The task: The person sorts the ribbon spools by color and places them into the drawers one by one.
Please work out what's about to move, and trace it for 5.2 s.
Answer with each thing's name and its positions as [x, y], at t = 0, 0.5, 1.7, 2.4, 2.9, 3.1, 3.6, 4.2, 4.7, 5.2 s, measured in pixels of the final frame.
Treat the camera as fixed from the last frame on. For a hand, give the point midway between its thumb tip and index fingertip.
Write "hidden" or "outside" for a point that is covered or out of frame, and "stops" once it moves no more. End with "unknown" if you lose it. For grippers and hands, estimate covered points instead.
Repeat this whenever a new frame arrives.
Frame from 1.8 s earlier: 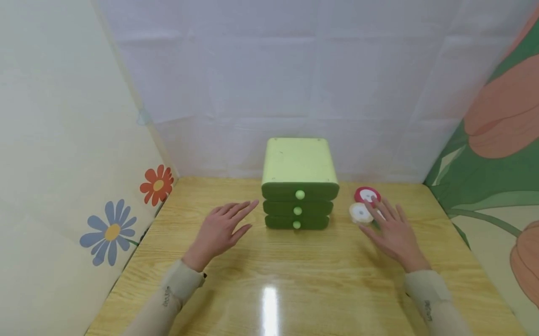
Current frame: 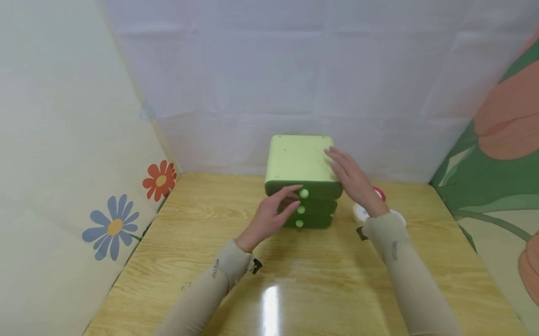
green drawer with round knob: [304, 189] [304, 189] [304, 190] [304, 189] [304, 189] [304, 190] [304, 194] [304, 198] [304, 201] [304, 204]
left hand: [292, 196] [294, 197] [298, 193] [298, 193] [298, 193] [298, 195] [298, 199] [298, 206] [297, 212] [298, 217]

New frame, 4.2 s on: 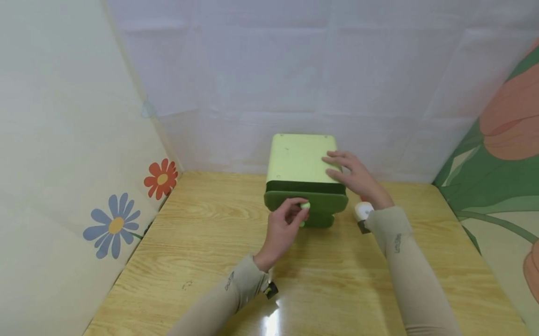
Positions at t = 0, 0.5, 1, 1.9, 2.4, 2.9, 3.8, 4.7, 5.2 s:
green drawer with round knob: [306, 198] [305, 201] [306, 204] [306, 208] stops
left hand: [300, 206] [299, 212] [300, 217] [300, 225] [300, 229] stops
right hand: [315, 165] [315, 165] [316, 165] [316, 165] [316, 165] [316, 165] [351, 194] [351, 214] [346, 210]

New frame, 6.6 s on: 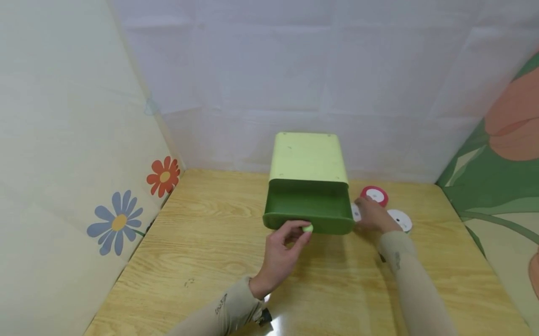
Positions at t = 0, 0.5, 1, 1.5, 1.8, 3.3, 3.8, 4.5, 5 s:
cream ribbon spool: [356, 212] [358, 207] [364, 195] [363, 191] [357, 191] [328, 208] stops
right hand: [341, 212] [346, 206] [351, 197] [354, 191] [346, 192] [325, 204] [326, 202] [334, 162] [324, 165]

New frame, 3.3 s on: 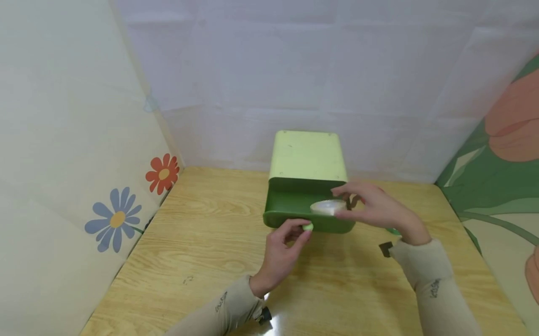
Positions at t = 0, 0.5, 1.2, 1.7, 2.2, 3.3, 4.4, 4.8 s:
green drawer with round knob: [307, 209] [308, 209] [308, 209] [308, 208] [307, 207] [308, 198] [308, 191] [308, 188]
cream ribbon spool: [328, 207] [324, 206] [324, 206] [324, 206] [323, 205] [322, 189] hidden hidden
left hand: [302, 229] [302, 229] [302, 229] [302, 228] [302, 226] [302, 208] [302, 196] [301, 194]
right hand: [325, 203] [326, 201] [334, 162] [323, 164] [323, 165] unknown

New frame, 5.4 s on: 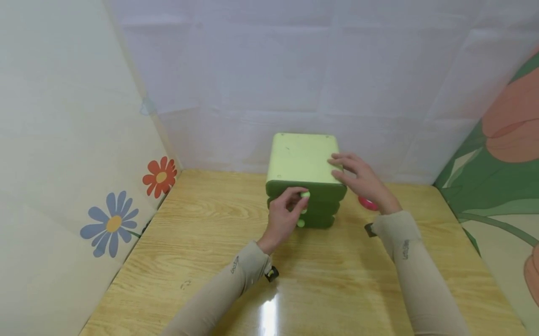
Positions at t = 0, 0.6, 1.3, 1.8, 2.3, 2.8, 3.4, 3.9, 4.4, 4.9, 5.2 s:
left hand: [300, 195] [300, 194] [300, 195] [295, 211] [291, 214] [297, 212] [297, 211] [296, 211] [296, 212] stops

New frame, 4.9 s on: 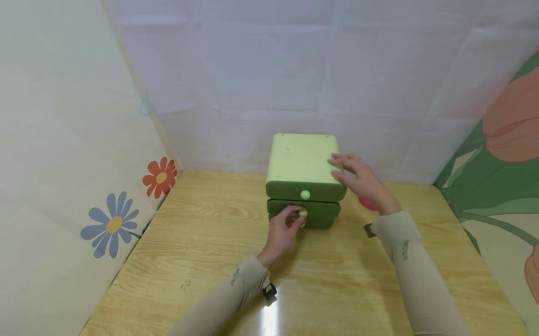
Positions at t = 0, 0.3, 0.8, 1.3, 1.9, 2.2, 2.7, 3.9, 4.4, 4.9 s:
green drawer with round knob: [304, 210] [304, 212] [304, 214] [304, 217] [304, 222] [304, 225] stops
left hand: [297, 214] [297, 216] [298, 220] [297, 225] [298, 236] [298, 240] [298, 246] stops
right hand: [321, 167] [321, 167] [321, 167] [321, 167] [321, 167] [321, 167] [321, 167] [368, 178] [361, 196] [356, 199]

